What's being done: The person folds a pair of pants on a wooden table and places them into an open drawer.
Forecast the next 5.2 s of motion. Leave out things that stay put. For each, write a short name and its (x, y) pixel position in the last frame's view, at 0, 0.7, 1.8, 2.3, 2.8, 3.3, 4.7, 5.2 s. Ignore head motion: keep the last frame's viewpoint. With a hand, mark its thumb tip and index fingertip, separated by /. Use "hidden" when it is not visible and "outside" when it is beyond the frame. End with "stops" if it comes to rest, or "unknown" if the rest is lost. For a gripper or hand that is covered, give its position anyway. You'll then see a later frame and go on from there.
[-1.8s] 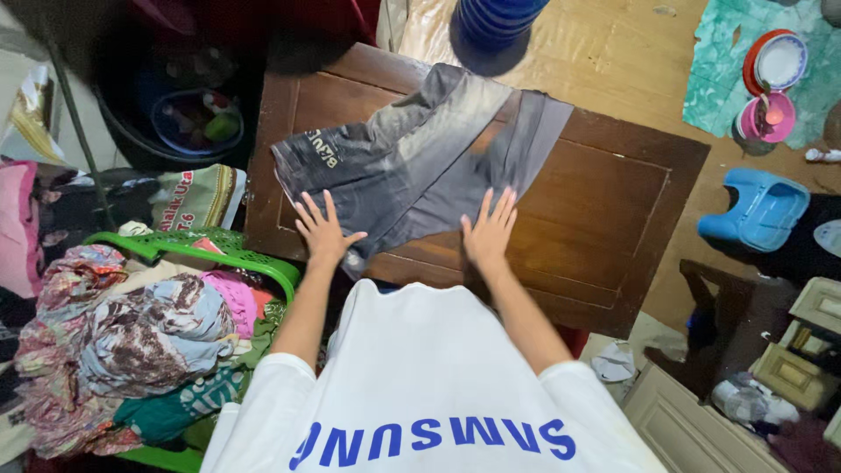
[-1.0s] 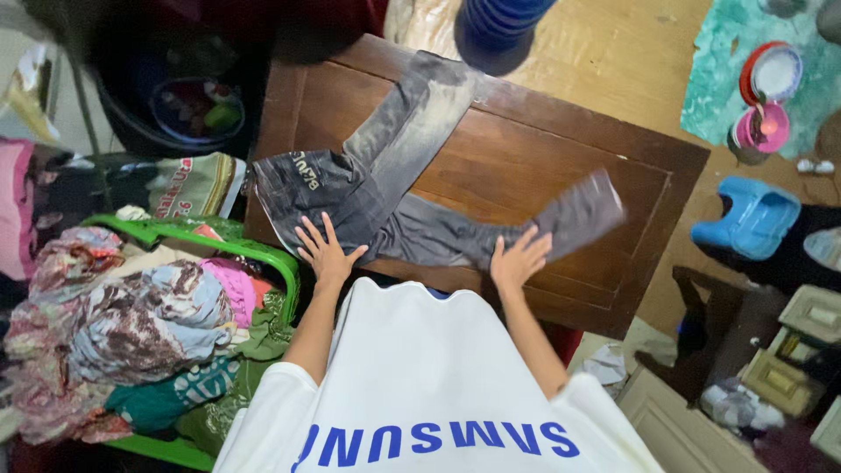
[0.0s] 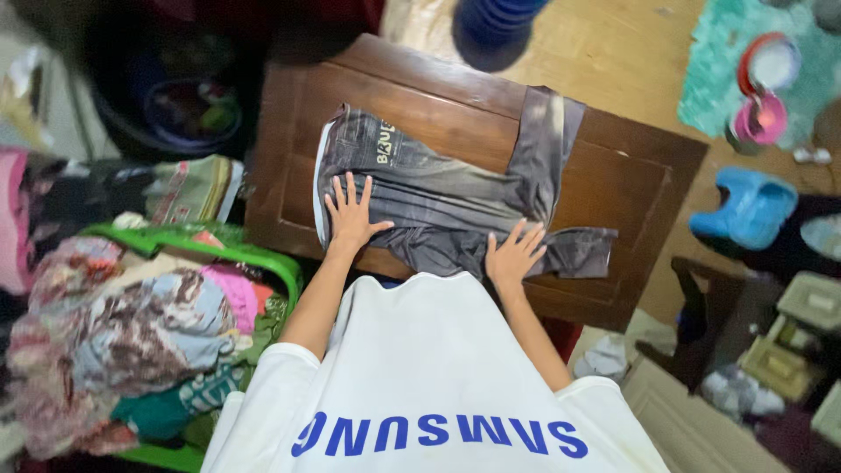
gray faded denim-print pants: (440, 204) (460, 211) (478, 179) (479, 177) (476, 183) (485, 142) (407, 192) (383, 169)
left hand: (391, 226)/(367, 177) (362, 179)/(353, 159) (392, 156)/(387, 138) (373, 149)/(368, 148) (345, 163)/(336, 159) (306, 77)/(286, 82) (313, 202)/(308, 207) (346, 172)/(318, 147)
right hand: (490, 235)/(526, 219) (578, 219)/(610, 202) (608, 205)/(618, 190) (618, 193)/(620, 187) (638, 217)/(649, 207) (700, 187)/(712, 177) (477, 223)/(489, 203) (424, 139)/(436, 135)

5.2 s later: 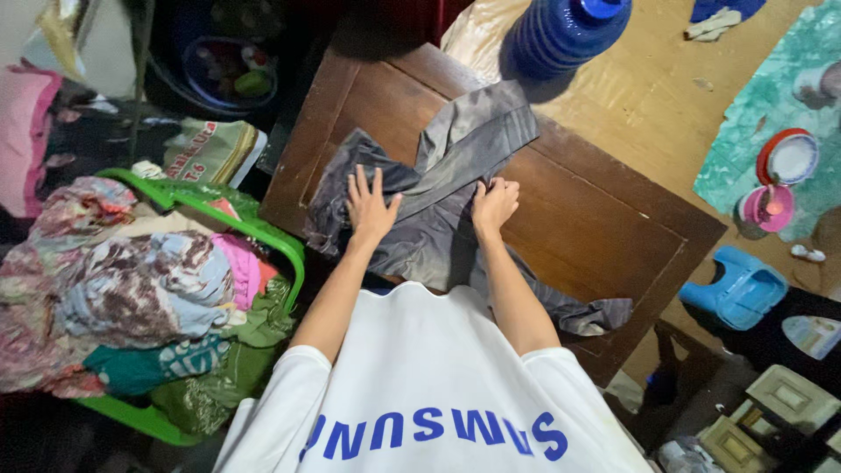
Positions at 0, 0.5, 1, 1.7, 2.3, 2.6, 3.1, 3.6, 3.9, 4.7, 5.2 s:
gray faded denim-print pants: (434, 204) (450, 199) (479, 224) (491, 247) (533, 285) (525, 284) (522, 269) (509, 279) (502, 256) (485, 242) (512, 209)
left hand: (397, 199)/(376, 168) (382, 184)/(353, 158) (436, 235)/(422, 198) (396, 284)/(386, 297) (385, 287)/(377, 299) (575, 340)/(581, 320) (583, 371)/(587, 362) (503, 331)/(503, 314) (462, 298)/(450, 278) (432, 187)/(408, 152) (385, 186)/(365, 165)
right hand: (480, 183)/(492, 182) (637, 251)/(647, 243) (621, 279)/(661, 276) (644, 357)/(655, 363) (725, 376)/(724, 372) (681, 393)/(682, 388) (663, 405)/(664, 401) (686, 398)/(682, 390) (664, 327)/(683, 321) (605, 268)/(648, 256) (602, 272)/(616, 261)

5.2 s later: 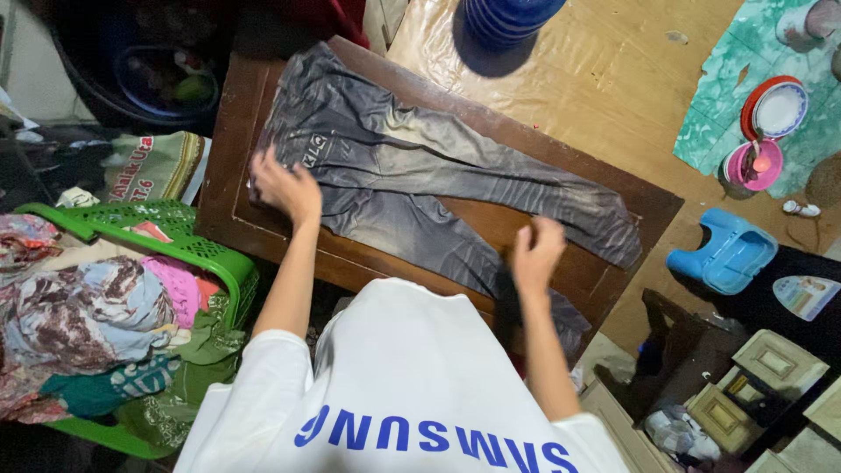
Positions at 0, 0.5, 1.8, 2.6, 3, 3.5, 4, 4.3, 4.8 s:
gray faded denim-print pants: (427, 177) (412, 183) (398, 159) (391, 164) (394, 162) (397, 160) (413, 184) (444, 201) (479, 213)
left hand: (298, 167)/(270, 147) (266, 190)/(259, 190) (290, 135)/(272, 106) (287, 134)/(262, 128) (276, 141)/(274, 146) (271, 125)/(255, 111) (354, 231)/(312, 187) (439, 226)/(425, 191) (562, 244)/(582, 210)
right hand: (523, 232)/(537, 219) (473, 264)/(476, 259) (495, 156)/(507, 135) (474, 189)/(505, 167) (492, 169)/(512, 147) (550, 205)/(586, 196) (561, 249)/(587, 235) (617, 248)/(647, 254) (653, 277)/(654, 280)

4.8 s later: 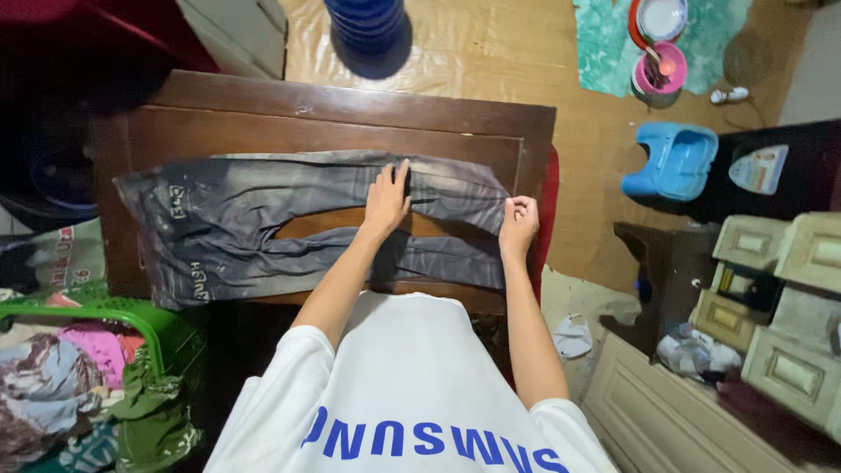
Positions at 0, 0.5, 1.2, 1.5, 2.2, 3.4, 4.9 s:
gray faded denim-print pants: (309, 200) (315, 205) (297, 210) (290, 212) (292, 213) (316, 213) (269, 205)
left hand: (410, 201)/(405, 161) (406, 207)/(404, 192) (377, 219)/(380, 209) (380, 217)/(385, 202) (375, 222)/(373, 210) (456, 221)/(454, 229) (186, 211)/(148, 189)
right hand: (511, 200)/(514, 202) (509, 224)/(515, 218) (504, 200)/(505, 194) (483, 201)/(485, 193) (482, 196)/(489, 196) (475, 248)/(482, 232) (387, 159)/(425, 132)

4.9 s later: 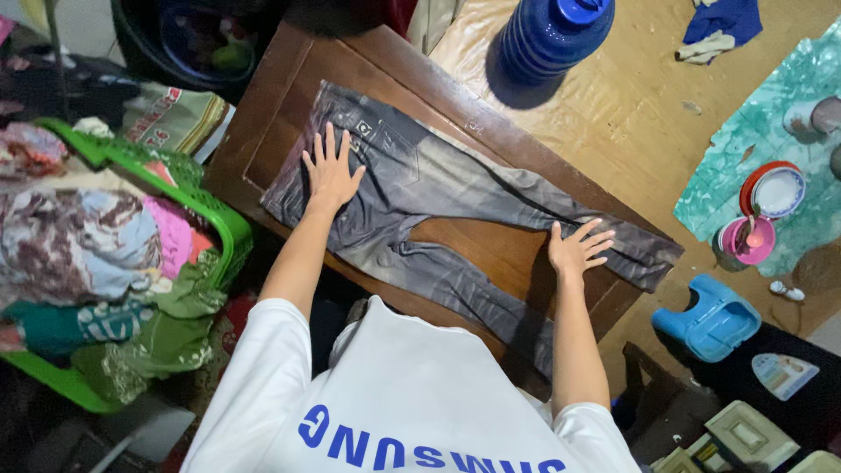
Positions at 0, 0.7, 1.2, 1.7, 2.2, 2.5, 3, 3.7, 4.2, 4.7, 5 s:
gray faded denim-print pants: (434, 204) (426, 167) (435, 158) (447, 180) (462, 213) (474, 210) (489, 200) (472, 209) (431, 200) (422, 181) (426, 203)
left hand: (361, 169)/(344, 132) (374, 153)/(356, 103) (412, 157)/(400, 96) (441, 297)/(452, 240) (467, 284)/(471, 250) (531, 235)/(559, 219) (580, 199)/(573, 196) (485, 248)/(488, 226) (390, 203)/(398, 153) (373, 169)/(355, 137) (343, 224)/(321, 190)
right hand: (556, 223)/(604, 220) (500, 175)/(523, 150) (530, 255)/(555, 242) (550, 342)/(593, 354) (593, 304)/(629, 294) (596, 335)/(622, 327) (652, 313)/(658, 311) (589, 330)/(611, 322) (558, 264)/(587, 259) (531, 288)/(558, 286) (515, 333)/(541, 345)

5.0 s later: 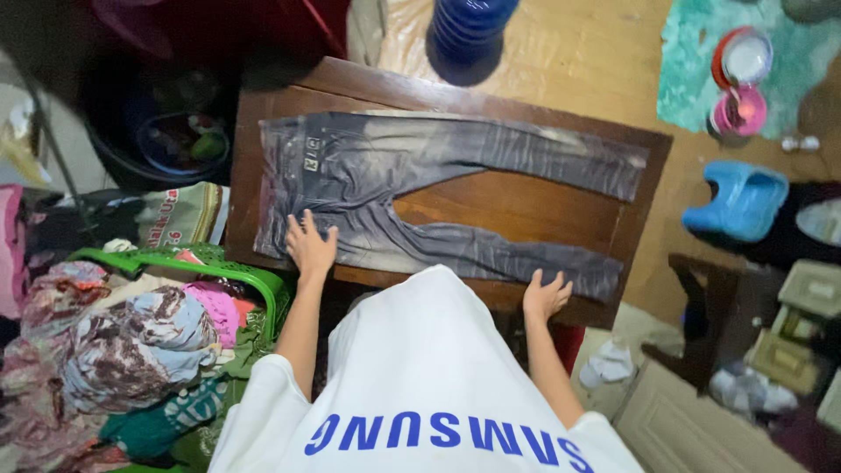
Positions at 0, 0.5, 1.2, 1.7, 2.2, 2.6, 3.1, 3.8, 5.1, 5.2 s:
gray faded denim-print pants: (407, 181) (414, 183) (403, 180) (424, 138) (448, 169) (432, 177) (421, 191) (445, 203) (413, 194) (411, 197)
left hand: (340, 231)/(309, 209) (331, 248)/(334, 268) (259, 220)/(252, 225) (255, 115)/(251, 124) (360, 199)/(324, 167) (317, 206)/(284, 183) (443, 223)/(450, 211) (501, 235)/(503, 223) (275, 209)/(246, 223) (266, 206)/(239, 220)
right hand: (537, 266)/(567, 267) (572, 286)/(575, 298) (619, 260)/(612, 273) (630, 132)/(625, 133) (565, 184)/(603, 167) (512, 197)/(539, 171) (604, 195)/(635, 187) (636, 236)/(639, 236) (406, 220)/(418, 184) (369, 226)/(376, 188)

